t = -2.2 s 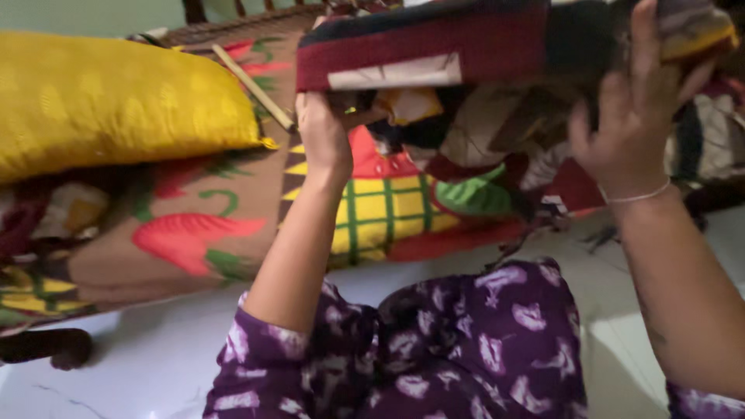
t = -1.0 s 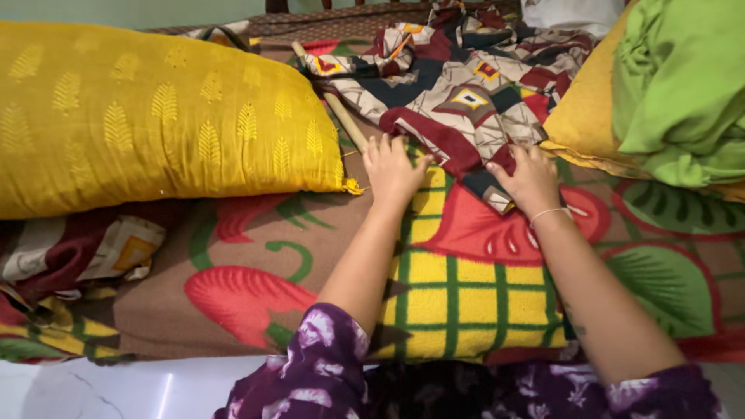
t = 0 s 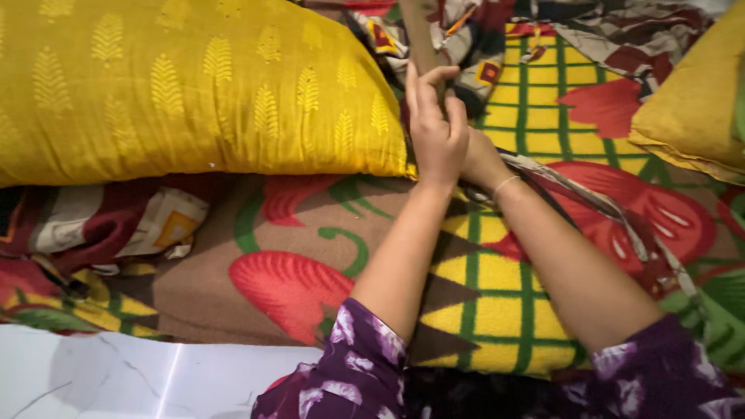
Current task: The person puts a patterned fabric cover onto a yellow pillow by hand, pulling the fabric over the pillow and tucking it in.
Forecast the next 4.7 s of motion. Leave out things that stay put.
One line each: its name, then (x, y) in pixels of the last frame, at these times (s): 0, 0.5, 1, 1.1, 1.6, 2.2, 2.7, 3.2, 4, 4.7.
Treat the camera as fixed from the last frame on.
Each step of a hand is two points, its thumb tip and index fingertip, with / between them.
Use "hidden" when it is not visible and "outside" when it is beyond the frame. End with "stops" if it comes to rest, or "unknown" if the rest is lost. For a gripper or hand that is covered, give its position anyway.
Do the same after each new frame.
maroon patterned fabric cover: (454, 58) (442, 73) (447, 76) (446, 73) (452, 82) (463, 88) (469, 93) (516, 95) (502, 117) (500, 113)
wooden stick: (419, 41) (511, 58) (580, 83) (619, 77) (635, 90) stops
left hand: (450, 96)/(450, 68) (494, 131)/(487, 103) (479, 114)/(481, 100) (466, 108)/(467, 97) (475, 137)/(445, 99) (497, 169)/(477, 103) (500, 136)/(480, 84) (471, 108)/(454, 66) (538, 215)/(532, 175) (462, 97)/(470, 97)
right hand: (438, 144)/(440, 132) (505, 106)/(513, 83) (579, 90)/(595, 61) (621, 87)/(648, 58) (488, 149)/(496, 127) (500, 141)/(495, 115) (525, 116)/(531, 88) (644, 113)/(648, 101) (587, 143)/(573, 138) (619, 124)/(606, 117)

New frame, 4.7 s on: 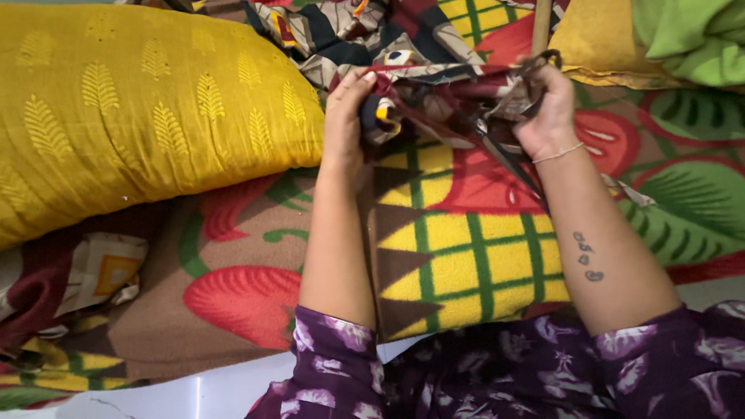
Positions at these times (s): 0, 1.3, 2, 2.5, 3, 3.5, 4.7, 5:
maroon patterned fabric cover: (419, 81) (434, 85) (436, 90) (426, 92) (396, 94) (388, 90) (436, 84) (439, 73)
left hand: (369, 76)/(377, 74) (392, 106)/(386, 83) (365, 101)/(375, 86) (349, 100)/(346, 79) (328, 90)/(340, 88) (332, 110)/(336, 95) (382, 82)/(373, 64) (383, 88)/(380, 87)
right hand: (536, 64)/(522, 60) (534, 74)/(529, 72) (551, 64)/(529, 67) (521, 72)/(506, 70) (497, 96)/(487, 58) (451, 135)/(448, 108) (515, 29)/(498, 36) (523, 3)/(510, 11)

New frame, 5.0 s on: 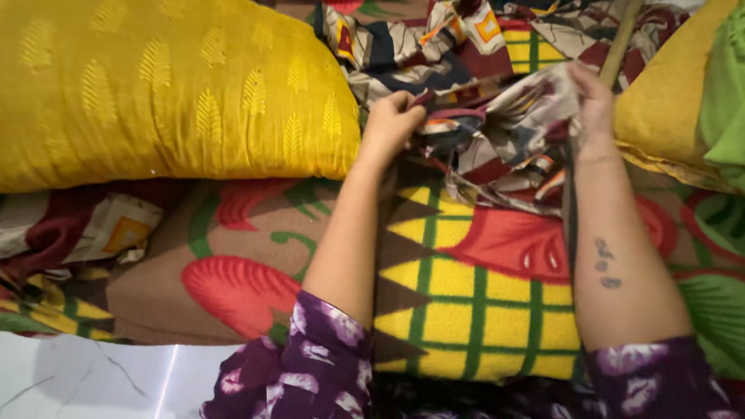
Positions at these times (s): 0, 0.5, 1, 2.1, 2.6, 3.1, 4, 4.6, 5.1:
maroon patterned fabric cover: (477, 111) (449, 106) (449, 109) (451, 128) (455, 134) (462, 163) (464, 133) (445, 94) (477, 88)
left hand: (421, 113)/(418, 111) (383, 82)/(383, 79) (412, 84)/(413, 76) (429, 122)/(398, 98) (419, 124)/(429, 95) (460, 154)/(454, 150) (397, 83)/(380, 38) (465, 155)/(439, 119) (438, 138)/(432, 117)
right hand: (573, 64)/(559, 69) (510, 97)/(521, 63) (515, 102)/(505, 95) (485, 179)/(461, 173) (491, 121)/(525, 80) (489, 131)/(492, 96) (565, 85)/(626, 32) (508, 161)/(508, 127) (586, 78)/(579, 70)

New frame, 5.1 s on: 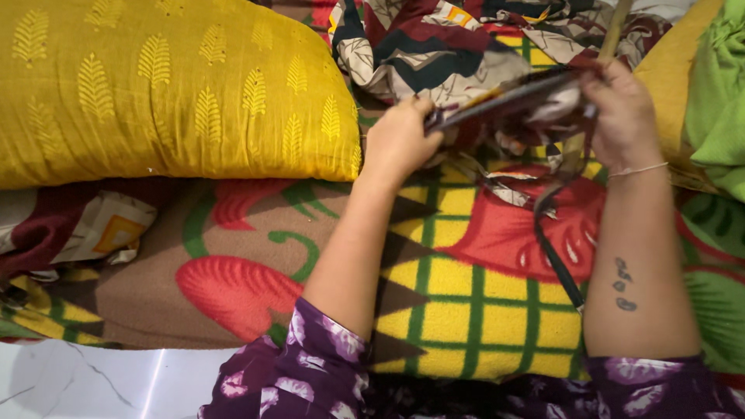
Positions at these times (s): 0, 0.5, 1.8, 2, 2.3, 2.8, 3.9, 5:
maroon patterned fabric cover: (477, 87) (473, 90) (462, 120) (459, 121) (449, 121) (445, 121) (456, 106) (470, 108)
left hand: (439, 136)/(433, 116) (398, 89)/(406, 87) (442, 156)/(443, 141) (447, 128)/(425, 128) (427, 128)/(391, 101) (415, 130)/(396, 96) (393, 92)/(383, 77) (447, 110)/(443, 108)
right hand: (584, 79)/(577, 71) (576, 89)/(567, 79) (561, 84)/(565, 81) (507, 126)/(514, 91) (501, 129)/(493, 112) (493, 144)/(483, 116) (482, 157)/(482, 126) (529, 93)/(521, 87)

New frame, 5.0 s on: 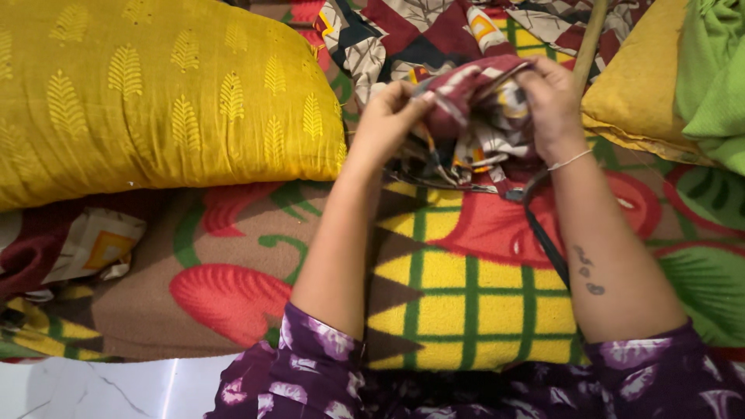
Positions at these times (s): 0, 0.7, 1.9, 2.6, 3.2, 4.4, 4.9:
maroon patterned fabric cover: (454, 93) (454, 89) (461, 92) (443, 91) (437, 94) (467, 95) (408, 104)
left hand: (430, 97)/(426, 94) (399, 100)/(402, 89) (428, 122)/(406, 104) (413, 98)/(415, 83) (450, 153)/(447, 116) (407, 121)/(398, 99) (315, 78)/(320, 57)
right hand: (515, 73)/(506, 67) (543, 62)/(528, 58) (565, 49)/(555, 49) (487, 99)/(491, 99) (487, 111)/(481, 123) (582, 69)/(622, 35) (439, 151)/(426, 134)

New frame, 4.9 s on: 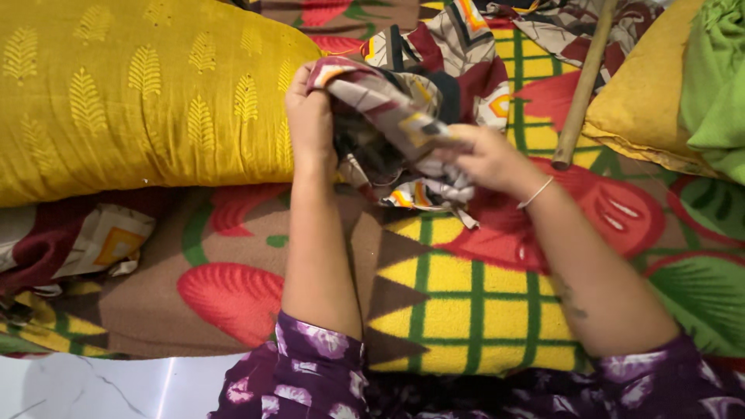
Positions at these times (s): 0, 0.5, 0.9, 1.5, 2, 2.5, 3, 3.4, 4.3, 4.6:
maroon patterned fabric cover: (419, 111) (484, 113) (478, 115) (488, 100) (453, 107) (471, 103) (471, 113) (479, 121) (475, 138) (477, 139)
left hand: (330, 83)/(335, 64) (432, 115)/(445, 90) (449, 129)/(460, 106) (479, 150)/(464, 116) (406, 110)/(418, 84) (477, 128)/(444, 96) (441, 119)/(445, 103) (458, 113)/(462, 108) (451, 137)/(421, 131) (413, 99)/(408, 99)
right hand: (447, 157)/(435, 140) (586, 68)/(572, 66) (506, 123)/(499, 72) (568, 70)/(551, 73) (492, 132)/(464, 92) (535, 91)/(525, 54) (507, 113)/(509, 53) (541, 104)/(530, 96) (504, 120)/(501, 98) (526, 126)/(508, 108)

